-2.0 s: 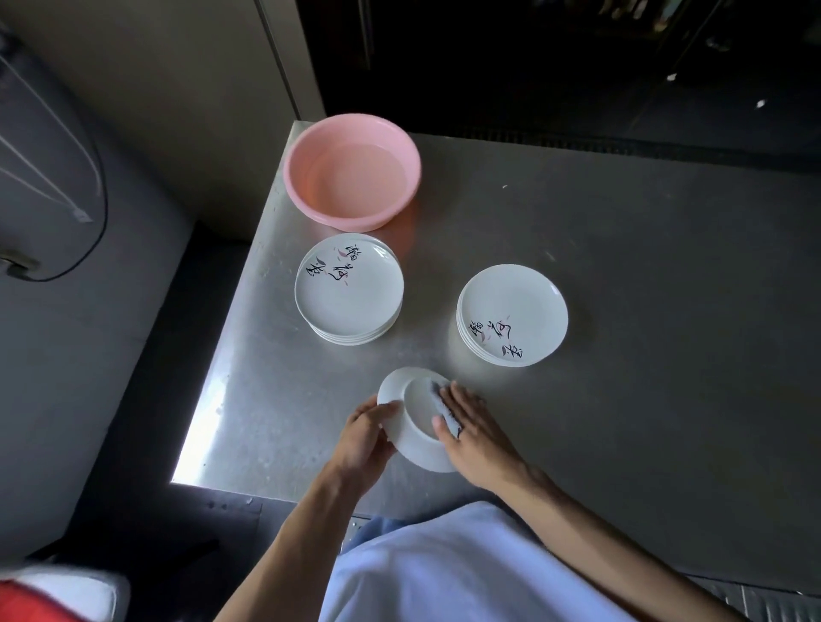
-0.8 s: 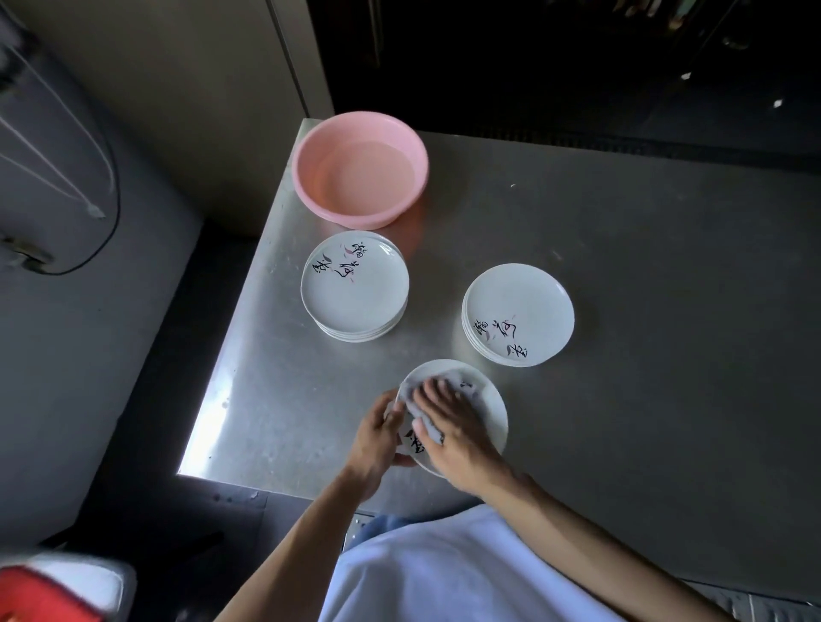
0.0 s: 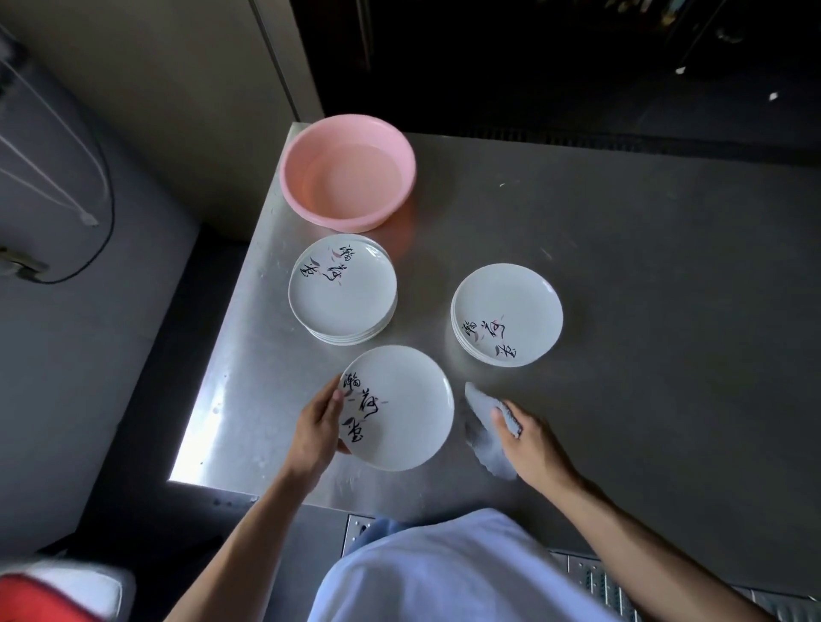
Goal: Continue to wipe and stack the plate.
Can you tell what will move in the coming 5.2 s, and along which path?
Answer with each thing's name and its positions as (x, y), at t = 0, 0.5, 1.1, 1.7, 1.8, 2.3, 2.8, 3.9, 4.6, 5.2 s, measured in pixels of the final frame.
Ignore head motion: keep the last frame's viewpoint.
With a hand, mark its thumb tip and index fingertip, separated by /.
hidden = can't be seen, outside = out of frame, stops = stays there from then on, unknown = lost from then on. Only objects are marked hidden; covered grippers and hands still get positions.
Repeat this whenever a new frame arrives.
white plate with black calligraphy: (395, 407) (472, 322) (501, 314) (508, 310) stops
white plate with black calligraphy: (343, 285) (343, 285) (343, 285) (343, 285) (343, 285) (343, 285) (340, 286) (437, 409) (445, 427) (457, 437)
gray cloth: (490, 428) (484, 423) (486, 415) (477, 403) (471, 401) (418, 303) (396, 300) (431, 391) (441, 424) (481, 406)
left hand: (339, 389)/(354, 373) (424, 308)/(437, 299) (458, 294)/(465, 288) (450, 287)/(454, 309) (444, 286)/(448, 313) (298, 295)/(296, 280) (288, 295)/(300, 294) (386, 377)/(407, 366) (399, 397)/(416, 385) (414, 412)/(429, 398)
right hand: (495, 411)/(493, 418) (487, 413)/(491, 416) (490, 400)/(491, 403) (482, 385)/(485, 394) (475, 377)/(471, 387) (422, 281)/(425, 284) (396, 276)/(399, 277) (400, 419)/(404, 394) (428, 456)/(423, 432) (448, 408)/(462, 390)

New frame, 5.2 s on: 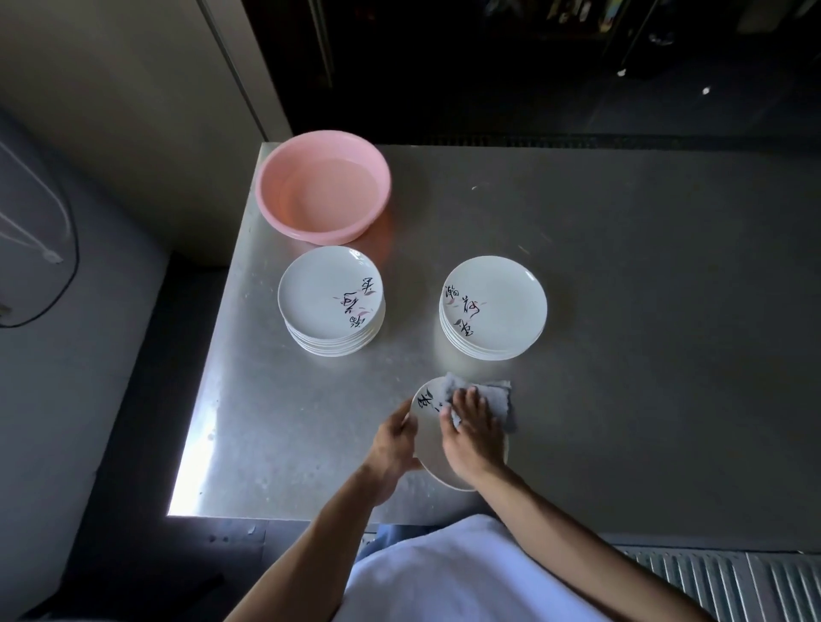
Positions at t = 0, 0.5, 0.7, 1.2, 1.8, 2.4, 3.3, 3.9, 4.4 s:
white plate with black calligraphy: (459, 433) (451, 428) (451, 429) (446, 431) (439, 423) (442, 431) (432, 413) (426, 403) (422, 432)
gray cloth: (478, 401) (424, 396) (466, 393) (434, 388) (465, 395) (415, 404) (425, 418) (458, 375) (441, 388)
left hand: (415, 414)/(427, 398) (415, 423)/(410, 424) (415, 439)/(416, 406) (412, 425)/(409, 423) (411, 444)/(416, 416) (416, 449)/(424, 429) (396, 409)/(391, 375) (376, 401)/(397, 407) (386, 418)/(396, 422)
right hand: (447, 407)/(458, 388) (414, 415)/(411, 393) (442, 405)/(451, 385) (423, 401)/(418, 383) (450, 400)/(454, 394) (418, 430)/(411, 406) (405, 456)/(404, 407) (441, 392)/(439, 374) (431, 396)/(426, 369)

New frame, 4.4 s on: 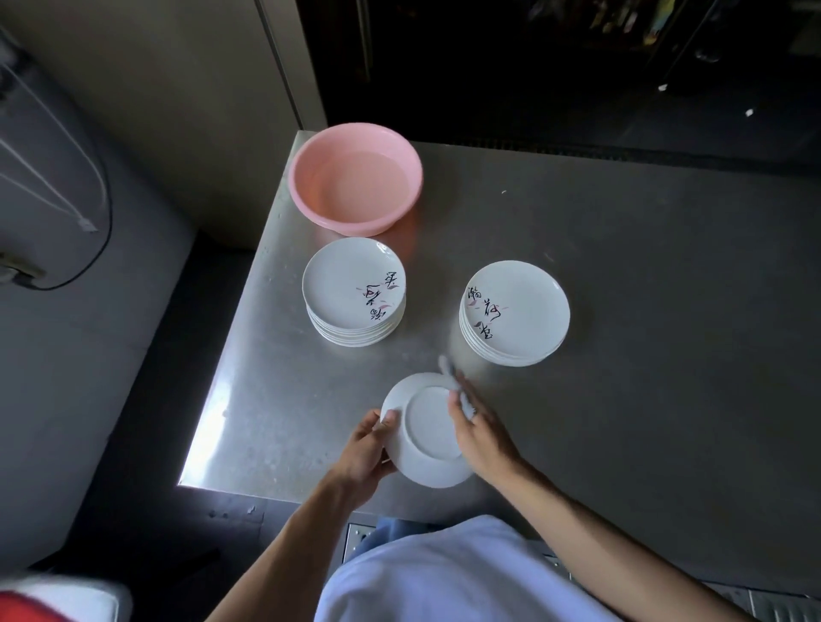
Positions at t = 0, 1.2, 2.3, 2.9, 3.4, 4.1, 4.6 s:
white plate with black calligraphy: (432, 430) (441, 427) (440, 425) (437, 419) (434, 420) (435, 407) (443, 421)
gray cloth: (457, 387) (438, 380) (416, 393) (450, 380) (418, 381) (446, 369) (417, 397)
left hand: (398, 412)/(408, 417) (418, 408)/(430, 403) (418, 425)/(425, 416) (416, 409)/(423, 404) (409, 410)/(423, 400) (414, 413)/(419, 395) (420, 428)/(425, 414)
right hand: (446, 394)/(443, 368) (434, 386)/(433, 363) (413, 422)/(401, 395) (444, 372)/(436, 353) (413, 399)/(406, 372) (439, 377)/(435, 356) (415, 425)/(406, 397)

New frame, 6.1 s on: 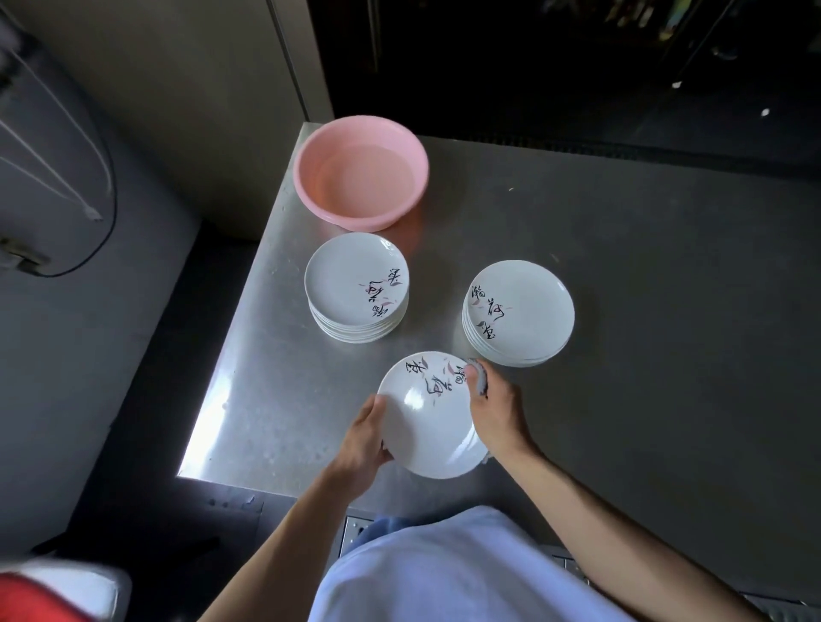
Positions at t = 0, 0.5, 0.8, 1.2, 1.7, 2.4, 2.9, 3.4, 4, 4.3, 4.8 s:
white plate with black calligraphy: (435, 414) (438, 414) (433, 412) (418, 358) (462, 303) (519, 304) stops
white plate with black calligraphy: (357, 278) (357, 278) (357, 278) (357, 278) (357, 278) (357, 278) (357, 278) (357, 278) (355, 280) (356, 283) (430, 369)
gray cloth: (478, 378) (432, 403) (466, 381) (450, 380) (490, 432) (495, 394) (486, 390) (437, 334) (406, 299) (405, 306) (467, 361)
left hand: (382, 394)/(401, 394) (386, 391)/(411, 403) (384, 384)/(406, 394) (361, 338)/(384, 338) (409, 284)/(428, 279) (474, 276)/(478, 295) (470, 292)/(468, 282) (350, 273)/(355, 256) (304, 286)/(319, 283) (309, 273)/(309, 280) (382, 327)/(398, 316)
right hand: (470, 369)/(462, 374) (405, 438)/(398, 411) (434, 408)/(436, 384) (439, 417)/(425, 398) (501, 406)/(506, 425) (499, 377)/(513, 401) (495, 373)/(502, 396) (448, 306)/(437, 318) (401, 281)/(394, 281) (404, 278)/(392, 287) (433, 355)/(444, 340)

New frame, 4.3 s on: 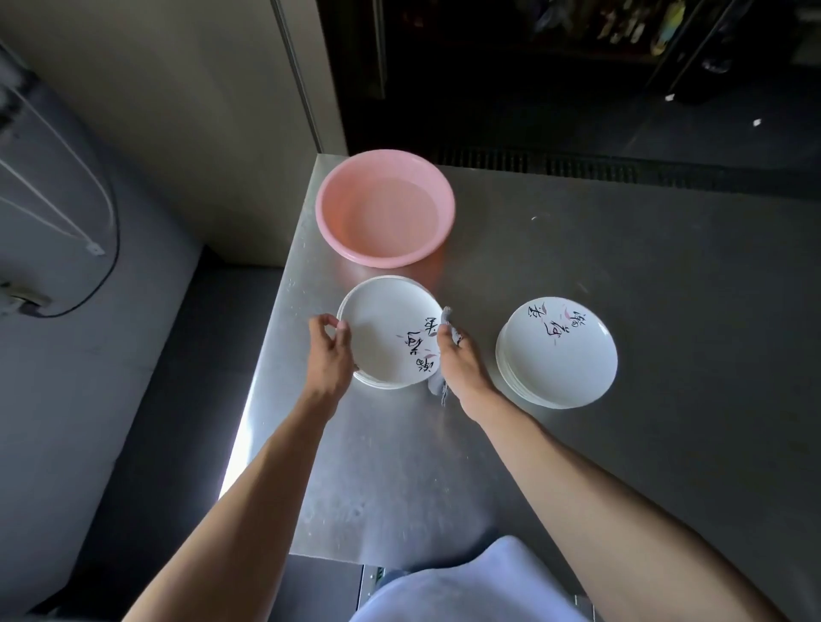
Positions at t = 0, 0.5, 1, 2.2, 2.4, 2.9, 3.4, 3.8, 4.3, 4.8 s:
white plate with black calligraphy: (391, 330) (476, 421) (519, 473) (524, 480) (508, 471) (515, 480) (510, 476) (514, 479) (511, 481) (502, 477)
gray cloth: (444, 353) (515, 411) (537, 487) (507, 448) (539, 449) (521, 452) (490, 446) (499, 445) (519, 440) (474, 443)
left hand: (342, 322)/(342, 329) (424, 379)/(439, 365) (475, 434)/(490, 425) (482, 461)/(495, 445) (471, 461)/(477, 444) (479, 496)/(483, 447) (474, 471)/(461, 472) (483, 495)/(489, 460) (476, 486)/(484, 447) (463, 468)/(451, 466)
right hand: (443, 324)/(428, 331) (482, 409)/(486, 387) (518, 529)/(504, 489) (490, 464)/(486, 433) (507, 454)/(513, 429) (493, 454)/(499, 429) (478, 462)/(467, 432) (487, 458)/(486, 431) (489, 447)/(499, 425) (464, 461)/(455, 430)

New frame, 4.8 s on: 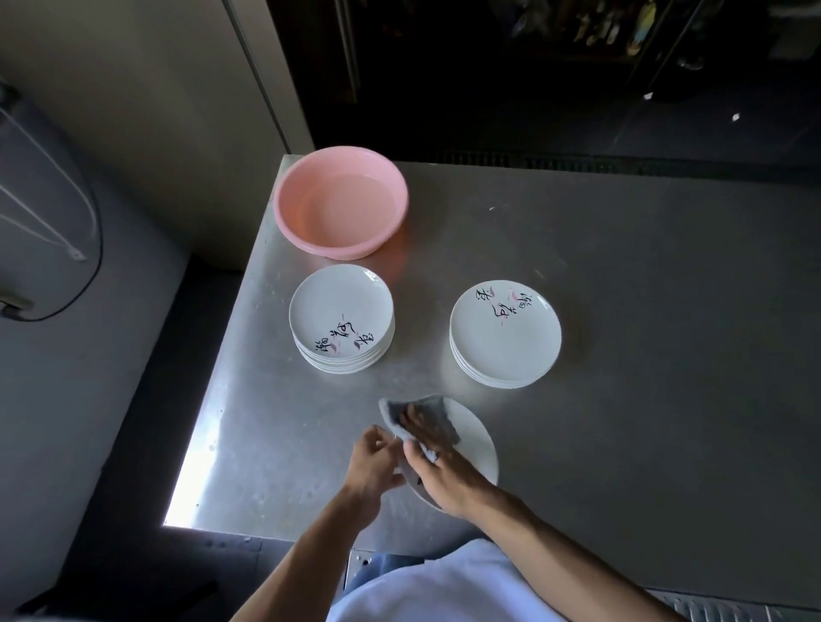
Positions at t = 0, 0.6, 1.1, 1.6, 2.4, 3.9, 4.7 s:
white plate with black calligraphy: (448, 454) (437, 448) (446, 412) (424, 436) (432, 453) stops
gray cloth: (419, 421) (480, 427) (432, 423) (483, 386) (463, 433) (416, 420) (417, 415)
left hand: (409, 446)/(398, 445) (400, 453)/(419, 432) (410, 397)/(425, 394) (376, 420)/(394, 425) (390, 427)/(409, 430) (420, 452)/(426, 440) (418, 448)/(425, 442)
right hand: (407, 438)/(403, 410) (451, 447)/(456, 419) (432, 437)/(413, 400) (481, 387)/(471, 398) (445, 456)/(449, 413) (415, 444)/(409, 411) (413, 444)/(407, 411)

